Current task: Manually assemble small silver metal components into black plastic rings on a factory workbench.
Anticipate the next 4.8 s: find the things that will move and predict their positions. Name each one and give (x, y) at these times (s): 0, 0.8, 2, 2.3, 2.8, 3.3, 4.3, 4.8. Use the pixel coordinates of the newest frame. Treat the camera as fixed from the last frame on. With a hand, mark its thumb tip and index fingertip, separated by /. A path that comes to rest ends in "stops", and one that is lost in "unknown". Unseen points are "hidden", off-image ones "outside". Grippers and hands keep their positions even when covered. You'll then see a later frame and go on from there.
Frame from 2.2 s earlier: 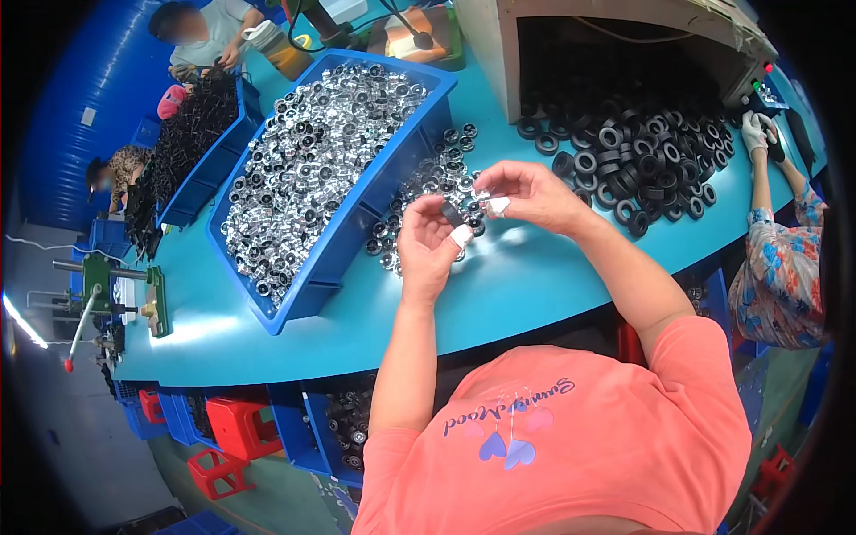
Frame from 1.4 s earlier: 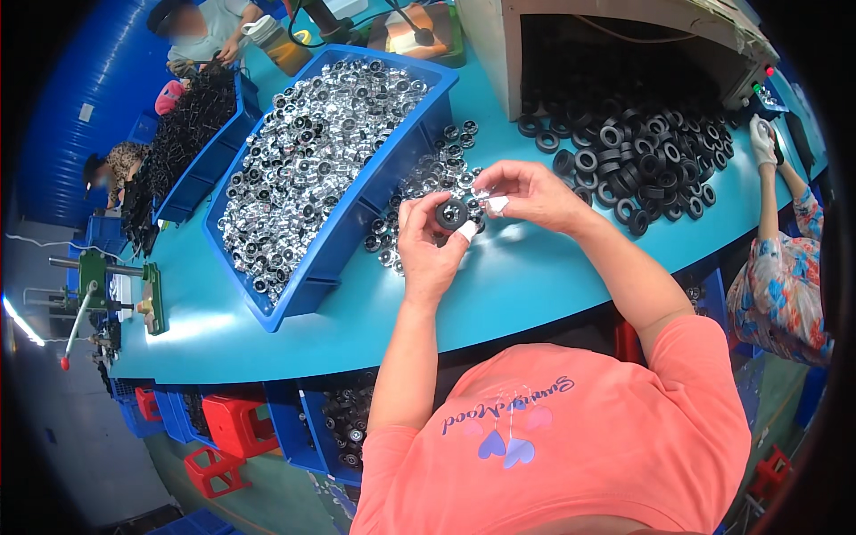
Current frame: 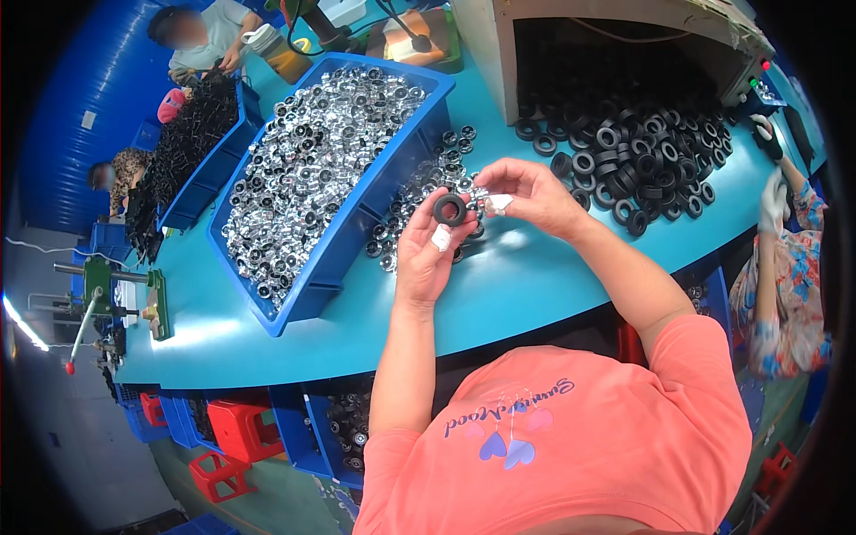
black plastic ring: (449, 210) (460, 212) (432, 224) (433, 221) (435, 224) (451, 221) (473, 223) (454, 220)
small silver metal hub: (480, 198) (470, 215) hidden hidden hidden hidden hidden hidden
left hand: (449, 228)/(442, 190) (475, 230)/(462, 192) (424, 220)/(425, 204) (426, 217)/(429, 201) (437, 217)/(438, 206) (449, 222)/(454, 204) (478, 233)/(469, 198) (465, 224)/(455, 197)
right hand: (490, 206)/(476, 185) (478, 227)/(471, 203) (454, 245)/(444, 224) (447, 237)/(437, 219) (455, 235)/(442, 221) (473, 235)/(450, 213) (469, 227)/(460, 215) (475, 217)/(454, 203)

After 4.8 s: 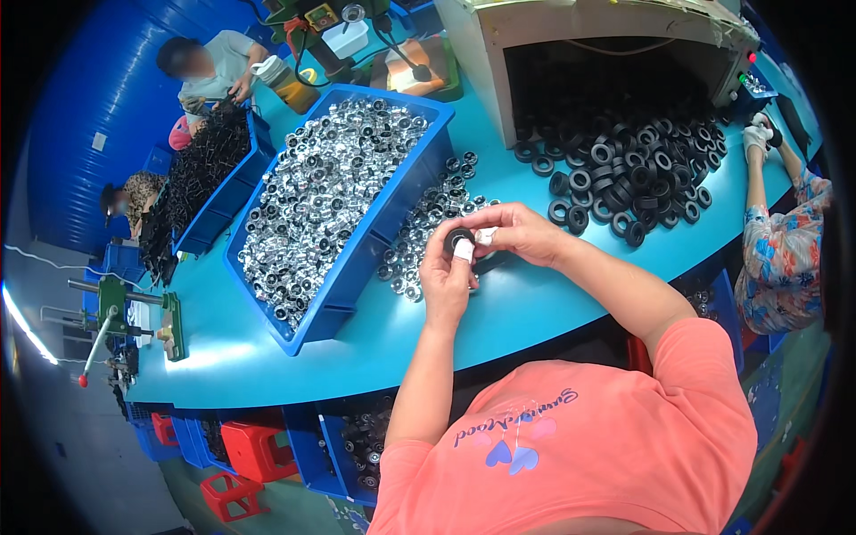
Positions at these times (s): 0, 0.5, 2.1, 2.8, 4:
left hand: (469, 246)/(459, 221) (482, 252)/(461, 219) (518, 279)/(532, 269) (507, 276)/(521, 268) (501, 277)/(520, 267)
right hand: (478, 239)/(458, 227) (477, 234)/(459, 225) (529, 84)/(533, 45) (524, 93)/(528, 78) (573, 64)/(566, 43)

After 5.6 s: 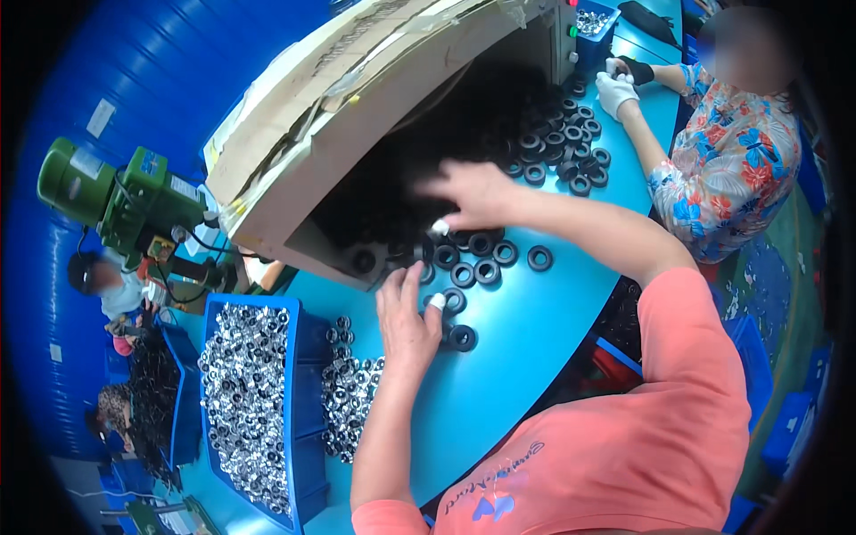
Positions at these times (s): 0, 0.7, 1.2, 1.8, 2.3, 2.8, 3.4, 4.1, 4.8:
bunch of black plastic rings: (461, 267) (454, 281) (436, 233) (433, 230) hidden hidden hidden hidden hidden
left hand: (429, 306)/(418, 267) (458, 339)/(399, 287) (438, 254)/(392, 234) (359, 274)/(322, 266) (333, 255)/(309, 257) (348, 272)/(319, 275) (426, 273)/(398, 240) (424, 280)/(407, 253) (446, 213)/(433, 170)
right hand: (437, 214)/(419, 177) (546, 275)/(524, 208) (466, 248)/(455, 184) (470, 230)/(458, 173) (430, 219)/(411, 179) (378, 161)/(378, 139) (433, 269)/(420, 241) (455, 236)/(448, 202) (473, 139)/(479, 102)

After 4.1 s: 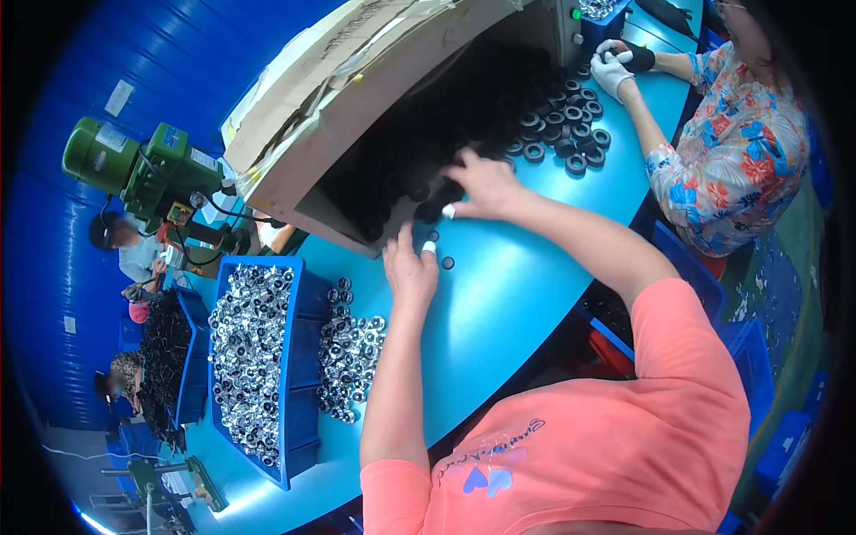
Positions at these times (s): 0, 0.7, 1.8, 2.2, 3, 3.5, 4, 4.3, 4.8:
left hand: (422, 248)/(407, 221) (440, 184)/(428, 144) (459, 265)/(458, 244) (462, 266)/(462, 244) (463, 262)/(466, 243) (461, 262)/(461, 244) (455, 263)/(448, 236) (453, 263)/(449, 240) (438, 260)/(412, 234)
right hand: (452, 207)/(448, 175) (472, 116)/(479, 82) (514, 104)/(509, 76) (555, 170)/(563, 120) (464, 86)/(464, 75) (556, 158)/(557, 115) (519, 140)/(533, 112) (469, 106)/(499, 76) (494, 150)/(493, 122)

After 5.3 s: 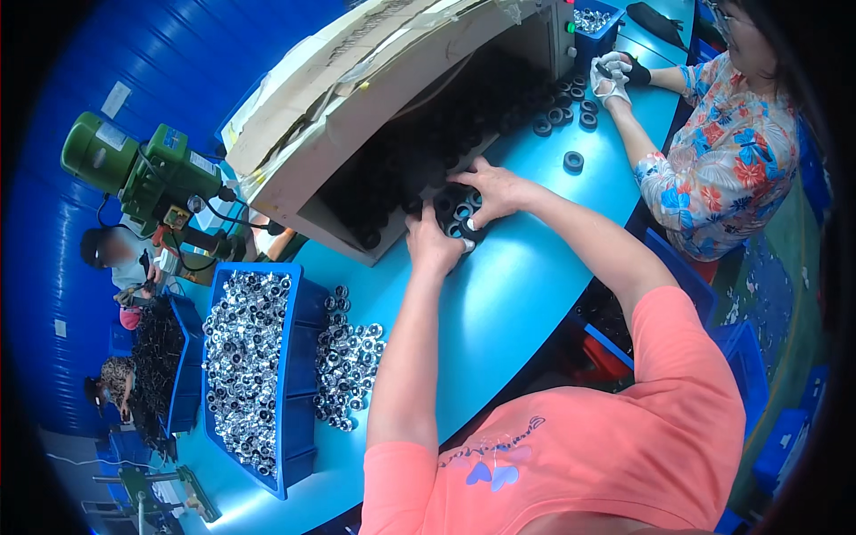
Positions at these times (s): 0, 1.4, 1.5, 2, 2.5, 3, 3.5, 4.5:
handful of black plastic rings: (457, 211) (461, 188) (458, 192) hidden hidden hidden hidden hidden
black plastic ring: hidden (491, 231) (491, 231) (491, 231) (491, 231) (502, 265) hidden hidden
left hand: (466, 244)/(428, 199) (471, 223)/(439, 179) (470, 227)/(440, 181) (431, 228)/(406, 197) (457, 304)/(449, 268) (455, 316)/(446, 290) (452, 317)/(445, 289) (456, 317)/(454, 293)
right hand: (479, 227)/(456, 181) (478, 207)/(453, 163) (467, 213)/(447, 177) (478, 140)/(468, 121) (466, 219)/(459, 179) (488, 264)/(477, 248) (453, 99)/(463, 94) (448, 89)/(449, 86)

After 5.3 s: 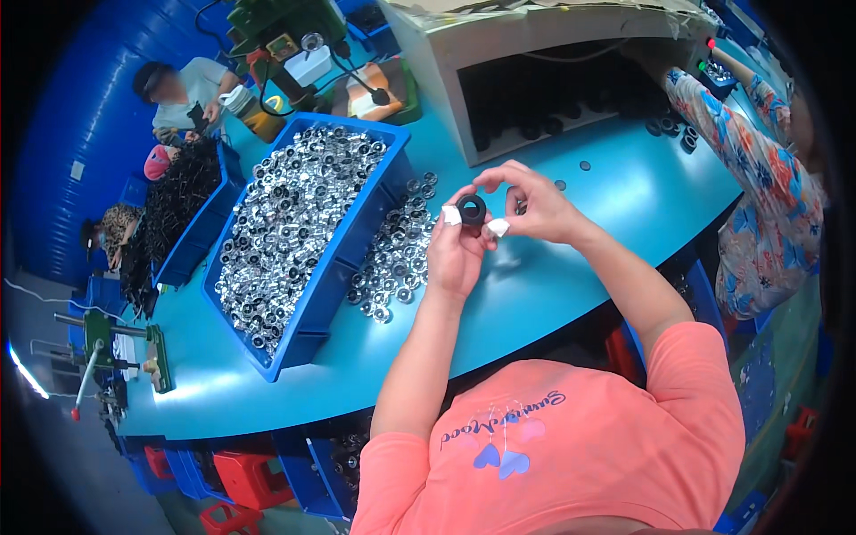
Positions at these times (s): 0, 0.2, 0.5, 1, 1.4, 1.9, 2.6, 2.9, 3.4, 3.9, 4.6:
black plastic ring: (471, 209) (463, 223) (485, 216) (491, 205) (458, 229) (453, 227) (435, 224) (436, 220) (435, 218) (451, 226) (448, 226)
left hand: (448, 205)/(472, 189) (442, 218)/(471, 204) (452, 224)/(475, 211) (493, 243)/(462, 204) (475, 240)/(454, 211) (471, 236)/(444, 209) (453, 236)/(429, 203) (452, 235)/(427, 199) (450, 235)/(427, 200) (465, 239)/(444, 213) (463, 237)/(441, 214)
right hand: (495, 223)/(480, 188) (477, 241)/(459, 208) (501, 214)/(492, 192) (497, 139)/(464, 162) (473, 169)/(441, 186) (452, 213)/(444, 217) (461, 242)/(452, 216) (461, 238)/(454, 221) (462, 214)/(453, 198) (464, 217)/(450, 204) (460, 212)/(443, 205)

